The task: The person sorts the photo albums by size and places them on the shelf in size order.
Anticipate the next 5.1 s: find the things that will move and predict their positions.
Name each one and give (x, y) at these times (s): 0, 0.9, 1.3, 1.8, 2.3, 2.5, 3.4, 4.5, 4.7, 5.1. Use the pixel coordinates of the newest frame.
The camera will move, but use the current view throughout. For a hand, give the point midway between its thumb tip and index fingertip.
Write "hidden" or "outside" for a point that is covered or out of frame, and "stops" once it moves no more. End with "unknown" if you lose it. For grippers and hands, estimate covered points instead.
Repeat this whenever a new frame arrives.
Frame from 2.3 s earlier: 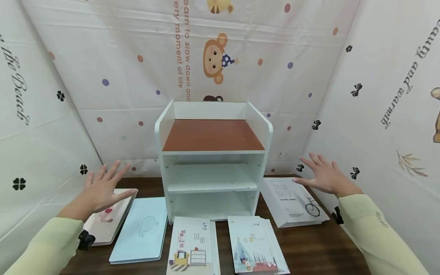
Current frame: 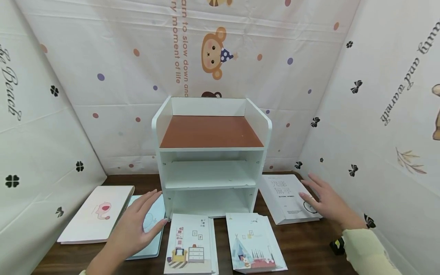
left hand: (163, 209) (198, 219) (212, 219) (233, 219) (243, 216) (247, 216) (267, 214) (278, 210) stops
right hand: (304, 191) (303, 196) (301, 198) (302, 200) (304, 199) (304, 199) (308, 194) (311, 195) (312, 197) (313, 199)

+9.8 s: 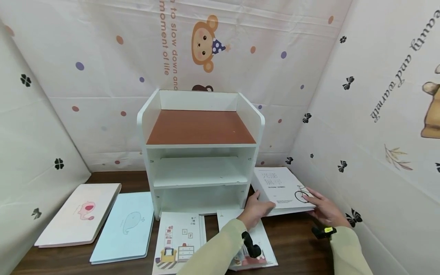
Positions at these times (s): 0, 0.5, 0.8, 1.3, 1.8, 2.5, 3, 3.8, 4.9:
white photo album with bicycle cover: (283, 190) (282, 189) (283, 187) (284, 185) (286, 184) (286, 181) (287, 179) (290, 172) (293, 166)
left hand: (269, 199) (270, 197) (269, 194) (270, 192) (271, 192) (270, 189) (271, 186) (273, 178) (275, 170)
right hand: (309, 194) (310, 193) (310, 191) (313, 190) (316, 190) (316, 188) (318, 183) (322, 177) (326, 170)

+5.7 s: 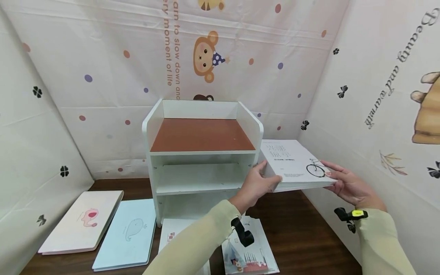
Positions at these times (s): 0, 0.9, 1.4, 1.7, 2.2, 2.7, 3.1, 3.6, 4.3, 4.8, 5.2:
white photo album with bicycle cover: (294, 164) (297, 157) (298, 153) (299, 150) (299, 146) (300, 142) (301, 138) (302, 133) (303, 126) (302, 121) (302, 118)
left hand: (277, 169) (279, 159) (281, 155) (282, 150) (283, 147) (285, 142) (287, 139) (288, 133) (289, 124) (289, 118) (288, 114)
right hand: (328, 169) (331, 161) (331, 156) (331, 151) (333, 148) (336, 143) (339, 140) (341, 134) (345, 127) (345, 121) (344, 118)

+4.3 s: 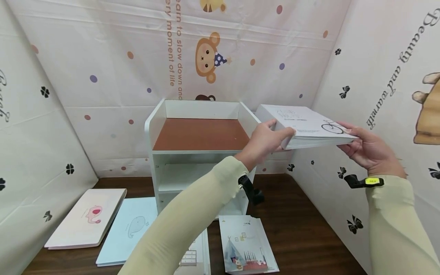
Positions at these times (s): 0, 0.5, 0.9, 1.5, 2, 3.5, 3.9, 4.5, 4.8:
white photo album with bicycle cover: (303, 126) (303, 121) (302, 118) (296, 118) (290, 118) (260, 121) (250, 120) (242, 119) (238, 121)
left hand: (289, 124) (289, 118) (288, 114) (282, 114) (275, 114) (236, 118) (226, 117) (215, 118) (210, 120)
right hand: (345, 127) (345, 122) (345, 118) (338, 119) (332, 118) (297, 121) (289, 121) (280, 120) (276, 122)

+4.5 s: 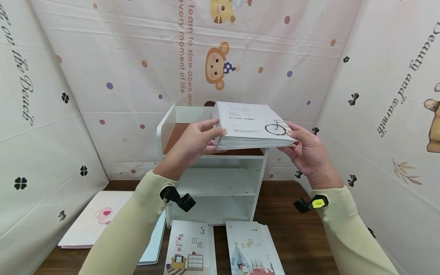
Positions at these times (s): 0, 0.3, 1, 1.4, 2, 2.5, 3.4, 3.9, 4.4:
white photo album with bicycle cover: (250, 125) (246, 126) (234, 131) (229, 134) (223, 142) (222, 145) (218, 146) stops
left hand: (224, 123) (219, 125) (204, 131) (199, 134) (194, 142) (192, 146) (186, 147) stops
right hand: (288, 126) (284, 127) (270, 133) (266, 136) (259, 145) (258, 151) (253, 151) stops

